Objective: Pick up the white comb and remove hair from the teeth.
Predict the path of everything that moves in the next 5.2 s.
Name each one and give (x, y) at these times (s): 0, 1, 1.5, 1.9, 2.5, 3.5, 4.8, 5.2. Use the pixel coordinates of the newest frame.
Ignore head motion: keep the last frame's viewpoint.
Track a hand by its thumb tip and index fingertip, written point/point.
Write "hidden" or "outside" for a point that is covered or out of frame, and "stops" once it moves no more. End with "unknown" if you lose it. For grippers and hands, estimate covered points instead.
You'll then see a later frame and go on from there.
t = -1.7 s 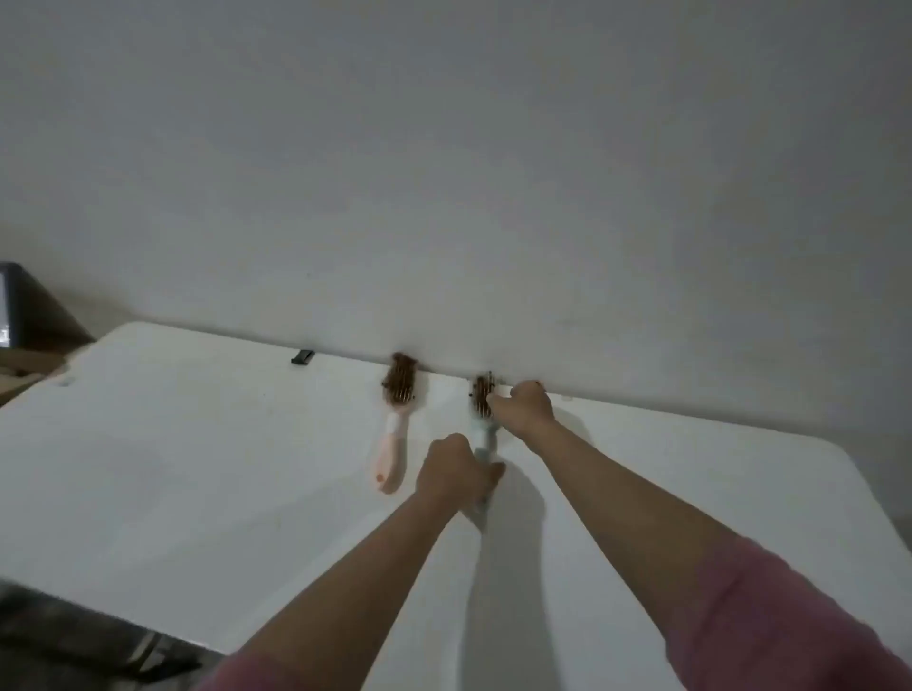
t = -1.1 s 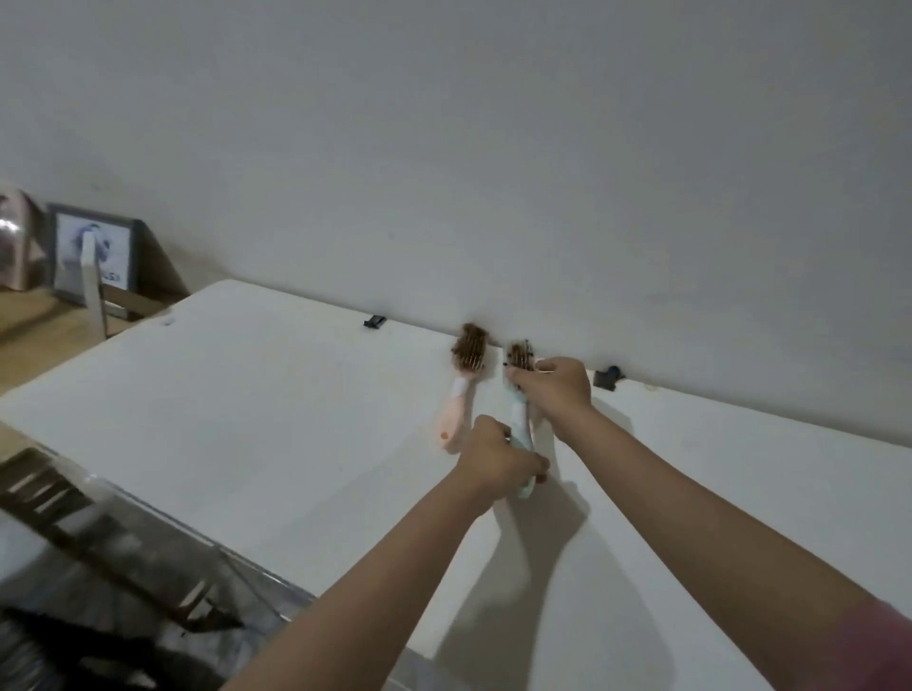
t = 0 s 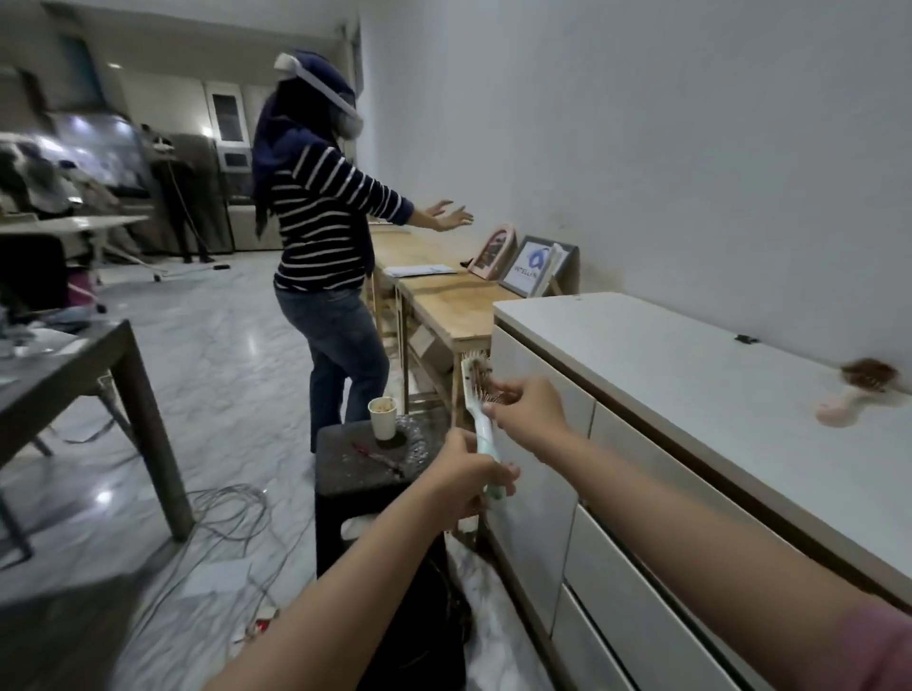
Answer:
white hairbrush: (483, 423) (377, 501) (373, 509) (334, 555) (326, 512) (347, 503) (317, 522) (300, 516)
tangled brown hair: (483, 382) (370, 475) (374, 481) (328, 533) (326, 481) (349, 472) (316, 496) (299, 485)
left hand: (515, 474)/(494, 447) (395, 521)/(401, 515) (384, 534)/(388, 529) (349, 568)/(353, 570) (337, 543)/(333, 541) (356, 529)/(359, 532) (324, 542)/(329, 538) (309, 544)/(310, 540)
right hand: (481, 404)/(491, 382) (417, 474)/(414, 479) (429, 477)/(427, 477) (437, 438)/(433, 438) (410, 491)/(397, 482) (361, 489)/(361, 484) (406, 507)/(398, 496) (412, 507)/(408, 506)

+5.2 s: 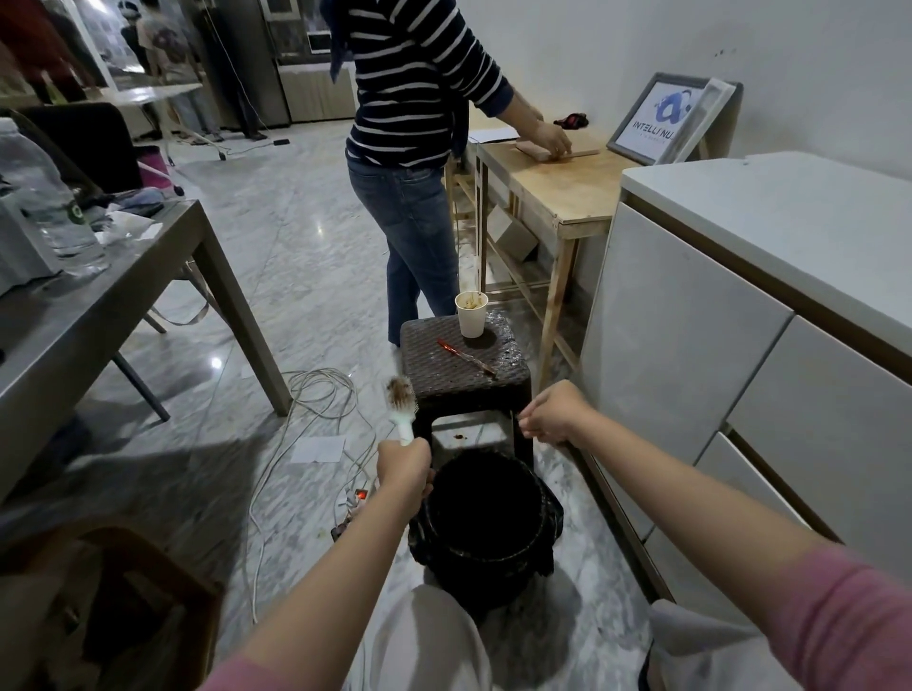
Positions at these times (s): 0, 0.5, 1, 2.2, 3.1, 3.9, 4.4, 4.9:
white hairbrush: (405, 425) (422, 418) (452, 417) (450, 419) (454, 404) (468, 399) (466, 399) (432, 407)
tangled brown hair: (400, 392) (424, 379) (460, 377) (448, 389) (469, 370) (483, 361) (477, 368) (429, 386)
left hand: (417, 455)/(416, 449) (432, 442)/(428, 443) (464, 438)/(452, 438) (460, 447)/(468, 440) (457, 433)/(459, 438) (472, 427)/(476, 433) (475, 425)/(479, 421) (449, 419)/(456, 417)
right hand: (528, 425)/(523, 423) (511, 415)/(506, 418) (445, 400)/(456, 379) (504, 373)/(508, 377) (507, 401)/(497, 396) (490, 374)/(492, 379) (498, 392)/(500, 397) (528, 407)/(534, 408)

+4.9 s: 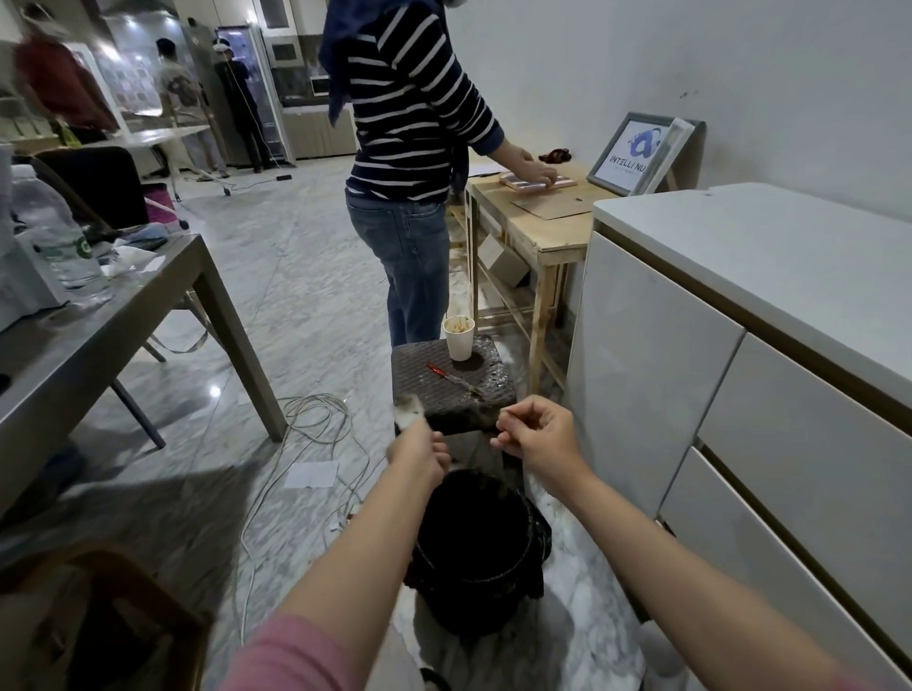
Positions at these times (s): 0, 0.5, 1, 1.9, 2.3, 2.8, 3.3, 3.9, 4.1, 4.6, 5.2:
white hairbrush: (412, 425) (423, 402) (420, 399) (395, 424) (386, 416) (426, 418) (428, 420) (428, 433) (426, 433) (396, 443) (434, 423)
tangled brown hair: (409, 405) (436, 364) (439, 359) (398, 385) (387, 379) (438, 376) (440, 379) (437, 397) (430, 404) (395, 410) (459, 384)
left hand: (429, 437)/(434, 434) (426, 425)/(429, 429) (422, 419)/(424, 423) (405, 445)/(411, 448) (398, 444)/(403, 446) (435, 442)/(435, 449) (435, 445)/(437, 454) (434, 460)/(441, 458) (432, 454)/(441, 449) (409, 467)/(414, 466) (434, 451)/(430, 449)
right hand: (501, 422)/(505, 423) (488, 417)/(485, 414) (469, 405)/(482, 393) (468, 379)/(468, 392) (482, 427)/(478, 445) (440, 406)/(449, 382) (471, 391)/(460, 392) (497, 379)/(496, 386) (500, 376)/(498, 388) (492, 391)/(485, 390) (481, 397)/(485, 391)

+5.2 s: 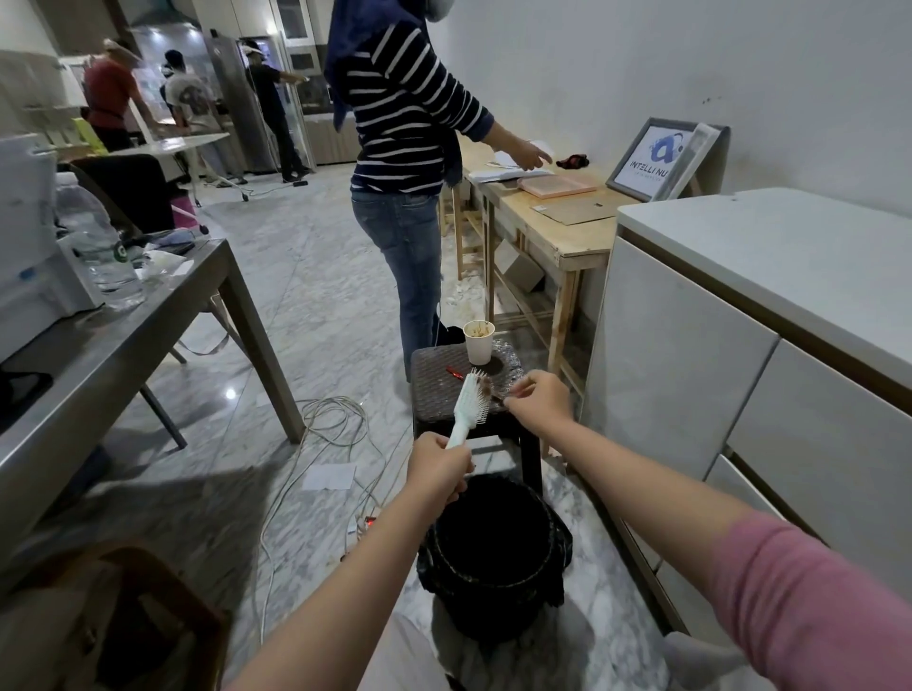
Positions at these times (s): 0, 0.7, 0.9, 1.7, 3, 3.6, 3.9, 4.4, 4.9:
white hairbrush: (462, 426) (465, 426) (458, 430) (418, 438) (471, 426) (464, 424) (413, 460) (439, 445) (455, 443)
left hand: (462, 454)/(458, 452) (470, 453)/(474, 456) (464, 461)/(471, 458) (432, 468)/(440, 460) (472, 451)/(475, 457) (469, 450)/(474, 446) (427, 474)/(434, 469) (447, 471)/(452, 468) (458, 470)/(462, 472)
right hand: (507, 401)/(512, 395) (500, 393)/(501, 391) (493, 404)/(493, 404) (543, 429)/(544, 427) (508, 395)/(515, 411) (509, 391)/(523, 416) (514, 388)/(529, 412) (511, 424)/(515, 439) (493, 414)/(510, 413)

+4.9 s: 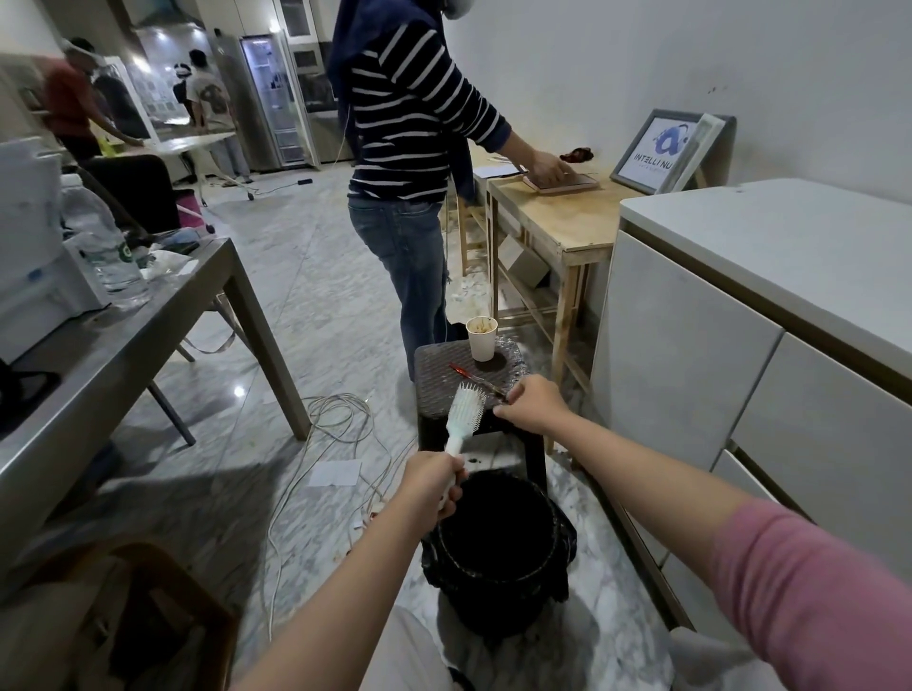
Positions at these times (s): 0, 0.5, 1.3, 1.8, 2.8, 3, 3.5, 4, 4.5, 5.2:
white hairbrush: (456, 439) (470, 429) (477, 436) (447, 448) (432, 446) (433, 445) (460, 439) (469, 427) (470, 427) (454, 464)
left hand: (459, 466)/(462, 468) (470, 464)/(464, 463) (474, 468)/(470, 466) (448, 475)/(451, 477) (437, 473)/(443, 473) (439, 473)/(445, 473) (464, 467)/(466, 470) (474, 454)/(464, 455) (475, 463)/(466, 458) (458, 477)/(461, 481)
right hand: (494, 410)/(512, 409) (480, 391)/(503, 367) (527, 379)/(521, 387) (502, 393)/(506, 395) (520, 406)/(516, 400) (521, 407)/(512, 402) (469, 400)/(500, 392) (467, 385)/(489, 386) (491, 392)/(491, 396) (491, 401)/(499, 398)

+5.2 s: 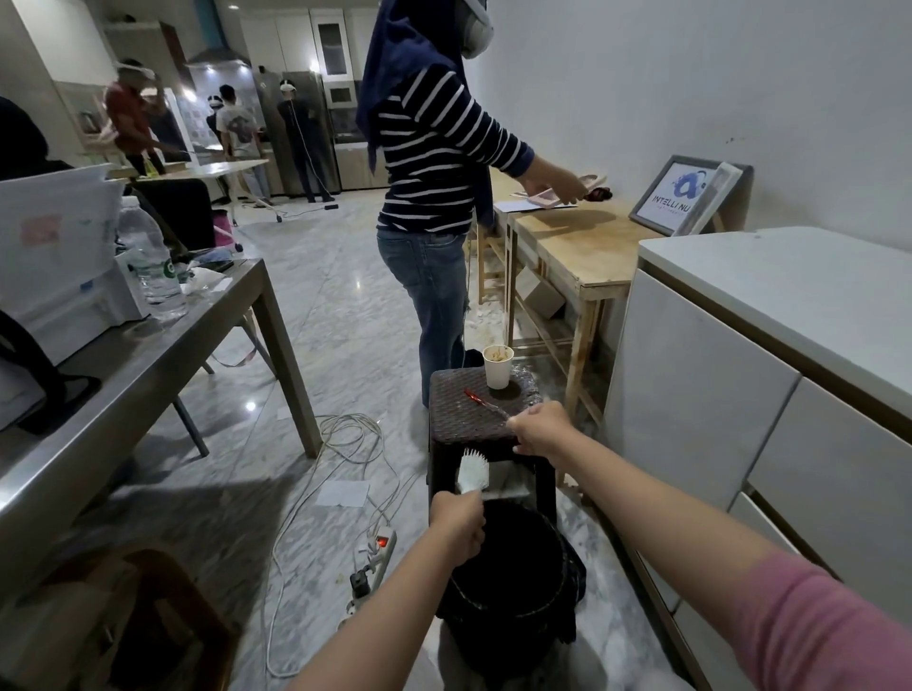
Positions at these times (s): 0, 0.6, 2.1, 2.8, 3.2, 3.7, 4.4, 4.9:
white hairbrush: (470, 490) (466, 459) (470, 447) (471, 456) (485, 462) (458, 473) (431, 459) (464, 458)
left hand: (474, 503)/(476, 508) (470, 493)/(469, 494) (473, 479)/(465, 478) (468, 492)/(462, 484) (483, 492)/(478, 488) (459, 510)/(452, 501) (434, 491)/(427, 487) (465, 493)/(456, 492)
right hand: (509, 429)/(518, 427) (535, 447)/(514, 443) (494, 433)/(494, 425) (502, 422)/(495, 424) (513, 415)/(505, 411) (515, 435)/(501, 432) (515, 441)/(507, 437) (466, 436)/(480, 410)

